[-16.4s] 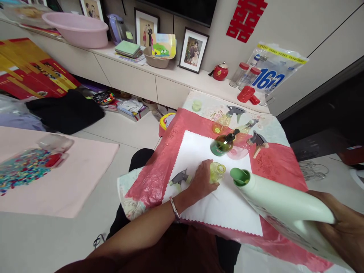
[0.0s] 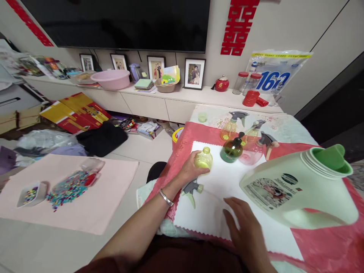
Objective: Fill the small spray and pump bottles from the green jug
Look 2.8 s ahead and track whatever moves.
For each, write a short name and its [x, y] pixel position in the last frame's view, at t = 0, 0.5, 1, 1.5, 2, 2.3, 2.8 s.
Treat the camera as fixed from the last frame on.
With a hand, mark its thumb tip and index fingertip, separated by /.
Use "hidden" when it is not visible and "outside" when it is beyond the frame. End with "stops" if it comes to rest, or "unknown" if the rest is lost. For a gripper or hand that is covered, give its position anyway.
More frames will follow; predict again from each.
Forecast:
yellow translucent spray bottle: [204, 160] [202, 159] [213, 180] stops
grey and green trigger spray head: [192, 189] [199, 192] [313, 179] [250, 163] [227, 168] [230, 166] [226, 165]
left hand: [209, 170]/[201, 152] [208, 170]/[200, 152] [221, 195]/[210, 168] [223, 196]/[210, 168] stops
right hand: [230, 211]/[226, 201] [209, 193]/[204, 187] [278, 168]/[293, 159] [235, 166]/[239, 156] [218, 172]/[217, 163] [221, 172]/[220, 163] [219, 172]/[217, 165]

